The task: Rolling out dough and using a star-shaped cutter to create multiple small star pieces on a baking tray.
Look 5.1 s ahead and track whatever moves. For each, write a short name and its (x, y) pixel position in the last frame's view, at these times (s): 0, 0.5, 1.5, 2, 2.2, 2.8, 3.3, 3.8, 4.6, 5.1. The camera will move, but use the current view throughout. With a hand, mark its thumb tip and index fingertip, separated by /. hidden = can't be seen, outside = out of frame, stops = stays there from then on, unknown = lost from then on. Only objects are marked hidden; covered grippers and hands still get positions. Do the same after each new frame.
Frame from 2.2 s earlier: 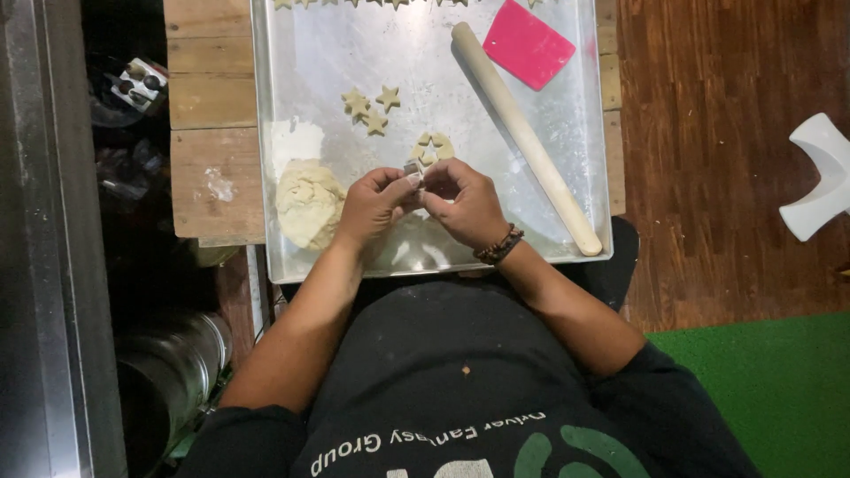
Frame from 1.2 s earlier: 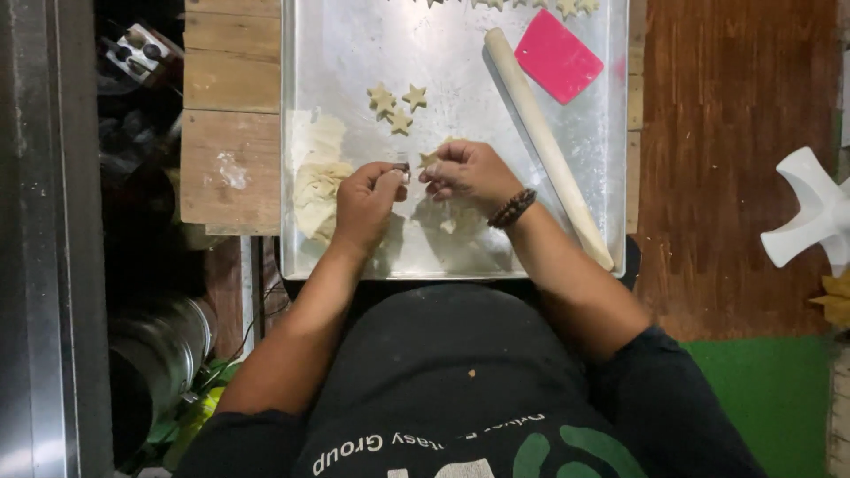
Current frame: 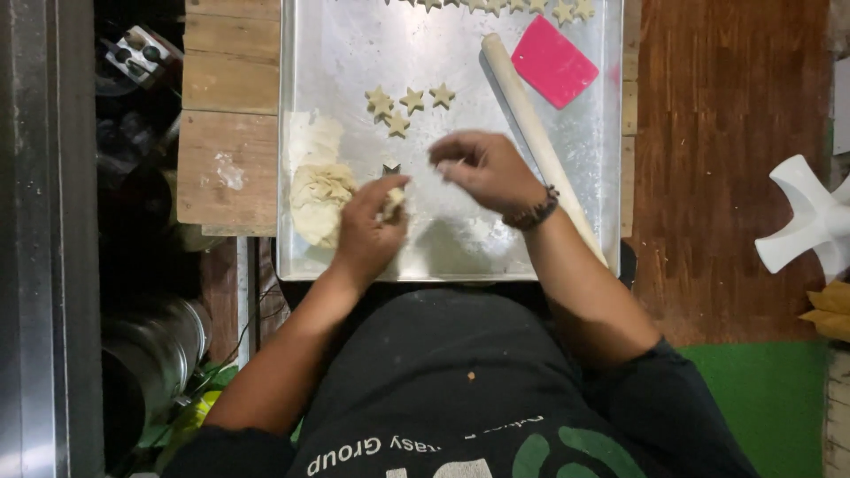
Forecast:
pink dough scraper: (554, 61) (539, 47) (544, 45) (560, 41) (568, 29) (484, 123) (424, 64) outside (360, 23) (347, 38)
dough star: (442, 96) (442, 96) (442, 96) (442, 96) (442, 96) (442, 96) (375, 51) (276, 6) (276, 6) outside
dough star: (413, 100) (413, 100) (413, 100) (413, 100) (413, 100) (413, 100) (397, 82) (354, 58) stops
dough star: (376, 97) (376, 97) (376, 97) (376, 97) (376, 97) (376, 97) (356, 86) (197, 7) stops
dough star: (381, 109) (381, 109) (381, 109) (381, 109) (381, 109) (381, 109) (363, 98) (211, 21) stops
dough star: (397, 125) (397, 125) (397, 125) (397, 125) (397, 125) (397, 125) (393, 120) (385, 107) stops
large dough lump: (320, 203) (352, 223) (341, 213) stops
left hand: (407, 209)/(412, 182) (341, 199)/(353, 173) (257, 109)/(258, 105) (256, 96)/(239, 90) (255, 98)/(242, 100) (266, 104)/(240, 90) (267, 105)/(243, 102) (263, 107)/(246, 105) (265, 102)/(243, 108) (268, 101)/(246, 110)
right hand: (438, 168)/(428, 154) (548, 54)/(552, 42) (527, 85)/(534, 42) (528, 83)/(527, 37) (543, 82)/(552, 44) (493, 116)/(519, 84) (427, 54)/(445, 14) outside (361, 5)/outside (347, 17)/outside

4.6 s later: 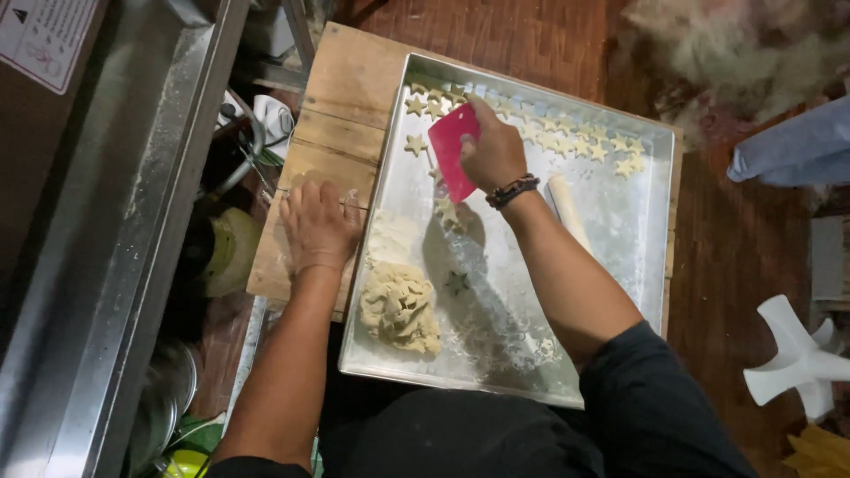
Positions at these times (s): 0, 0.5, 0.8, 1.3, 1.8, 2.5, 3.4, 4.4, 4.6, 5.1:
pink dough scraper: (456, 150) (439, 158) (450, 154) (467, 153) (474, 180) (466, 154) (503, 202) (494, 179) (486, 168) (484, 160)
dough star: (416, 143) (408, 128) stops
dough star: (437, 174) (437, 174) (437, 174) (437, 174) (436, 162) (428, 127) stops
dough star: (444, 206) (444, 206) (444, 206) (444, 206) (444, 206) (444, 206) (444, 206) (452, 152) (447, 143) (444, 135)
right hand: (463, 139)/(468, 100) (446, 145)/(447, 110) (451, 143)/(455, 108) (477, 139)/(477, 103) (480, 165)/(477, 131) (472, 141)/(474, 104) (510, 188)/(506, 152) (513, 163)/(514, 131) (503, 152)/(504, 119) (501, 147)/(507, 110)

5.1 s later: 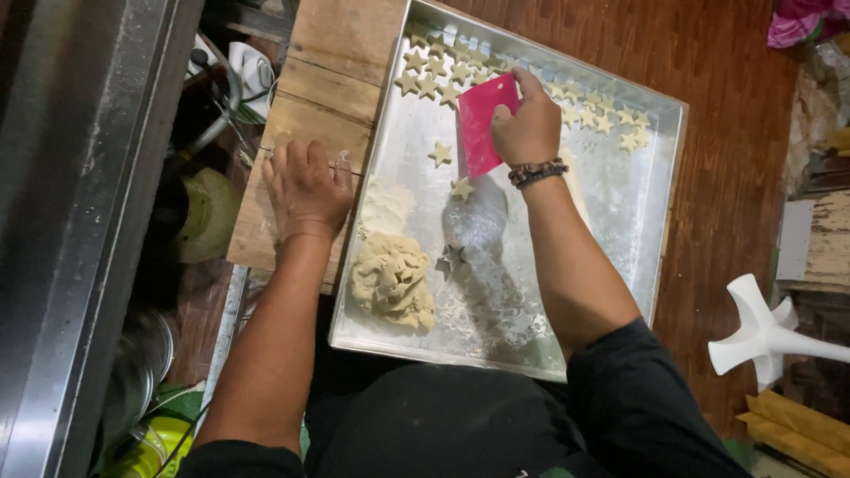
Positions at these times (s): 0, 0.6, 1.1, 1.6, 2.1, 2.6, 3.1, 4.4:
pink dough scraper: (489, 125) (493, 149) (489, 160) (497, 151) (500, 144) (503, 141) (512, 156) (456, 145)
dough star: (440, 154) (440, 154) (462, 124) (470, 114) (473, 103) stops
dough star: (462, 189) (462, 189) (462, 189) (462, 189) (462, 189) (462, 189) (462, 189) (413, 107)
right hand: (508, 111)/(516, 71) (510, 136)/(513, 96) (496, 151)/(504, 112) (513, 137)/(520, 101) (520, 128)/(525, 93) (521, 123)/(528, 90) (528, 139)/(533, 104) (475, 130)/(484, 96)

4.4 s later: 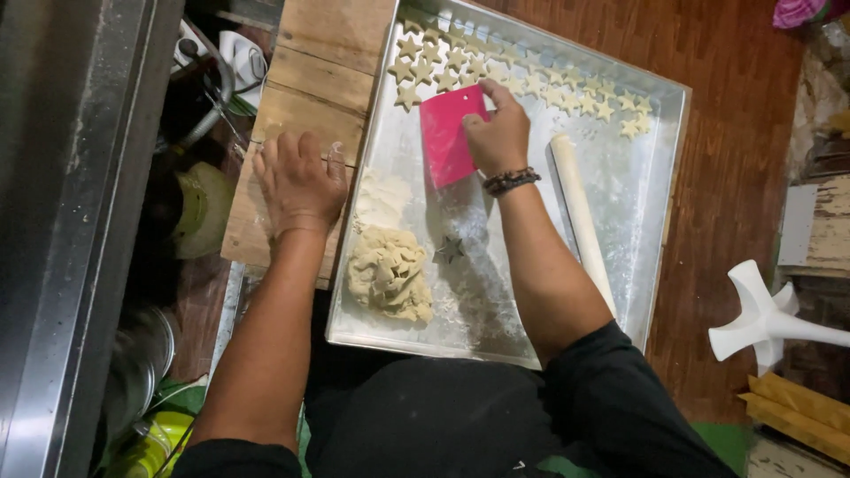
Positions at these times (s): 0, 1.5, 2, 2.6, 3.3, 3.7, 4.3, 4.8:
pink dough scraper: (453, 134) (527, 231) (551, 272) (563, 275) stops
large dough lump: (389, 272) (389, 272) (389, 272) (380, 257) (385, 276) (387, 288) (394, 284) (399, 281)
left hand: (335, 151)/(315, 143) (340, 147)/(314, 150) (338, 147)/(312, 149) (348, 144)/(331, 142) (622, 224)/(669, 192) outside (444, 257)/(467, 224) (406, 340)/(398, 263)
right hand: (472, 118)/(480, 82) (539, 225)/(532, 198) (576, 247)/(589, 226) (385, 272)/(386, 245) (410, 289)/(411, 304) (438, 236)/(439, 240) (416, 247)/(408, 228) (419, 284)/(400, 263)

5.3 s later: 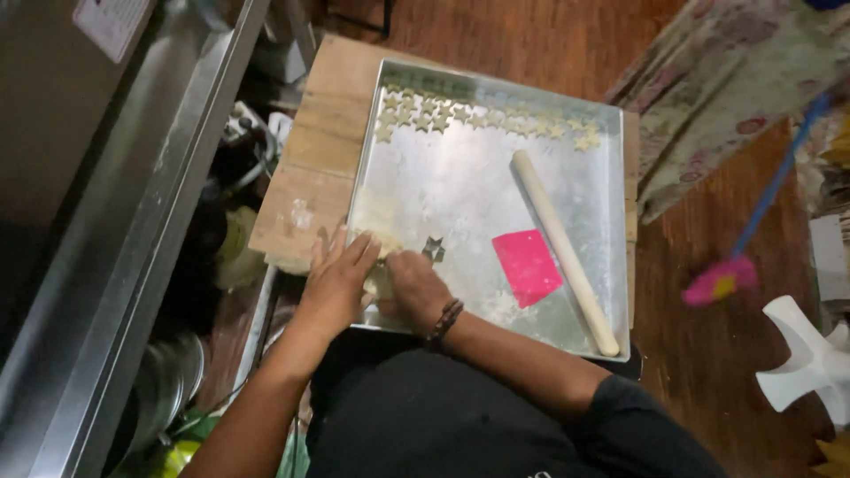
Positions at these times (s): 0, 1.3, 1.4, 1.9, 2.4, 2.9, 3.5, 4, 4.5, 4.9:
large dough lump: (380, 266) (378, 260) (378, 260) (382, 258) (382, 257) (386, 257) (384, 257) (395, 255) (412, 264) (412, 264)
small dough piece: hidden hidden hidden hidden hidden hidden (399, 286) (442, 282) (481, 276) (522, 265)
left hand: (367, 300)/(376, 244) (380, 281)/(388, 246) (382, 280)/(388, 248) (381, 290)/(388, 245) (388, 281)/(398, 249) (383, 292)/(399, 251) (397, 301)/(399, 252) (387, 292)/(397, 250) (496, 276)/(500, 234) (548, 264)/(541, 267)
right hand: (384, 301)/(387, 266) (390, 277)/(380, 267) (393, 278)/(381, 261) (406, 292)/(392, 276) (402, 293)/(388, 280) (409, 294)/(387, 270) (405, 300)/(393, 283) (452, 290)/(442, 279) (470, 256)/(462, 251) (542, 230)/(503, 226)

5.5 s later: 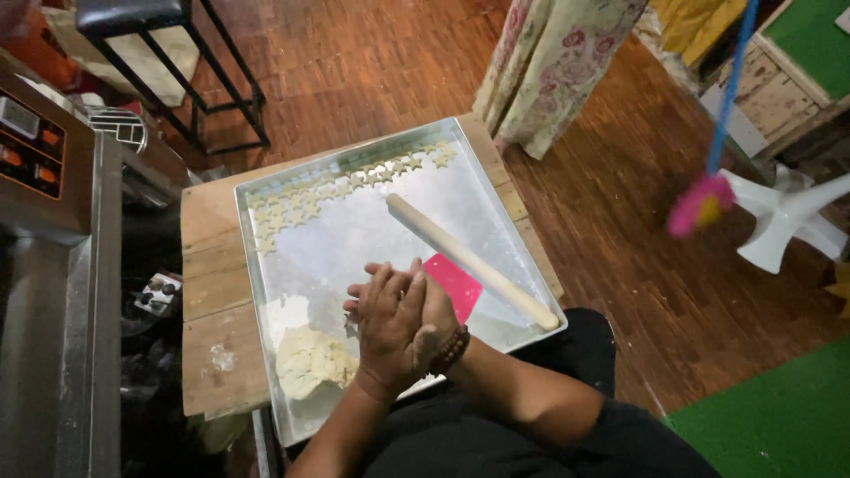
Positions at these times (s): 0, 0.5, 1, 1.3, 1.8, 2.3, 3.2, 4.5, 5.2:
small dough piece: (413, 319) (398, 313) (401, 313) (409, 322) (393, 315) (399, 308) (402, 314) (398, 317) (390, 320)
left hand: (436, 333)/(425, 273) (405, 297)/(382, 258) (400, 296)/(394, 298) (433, 301)/(419, 323) (389, 282)/(365, 252) (407, 305)/(399, 290) (404, 291)/(392, 269) (398, 291)/(381, 321) (381, 289)/(358, 267)
right hand: (417, 264)/(370, 274) (394, 293)/(392, 263) (414, 265)/(371, 267) (408, 262)/(356, 272) (376, 315)/(383, 281) (385, 292)/(377, 293) (405, 270)/(365, 280) (406, 279)/(368, 302) (384, 311)/(383, 286)

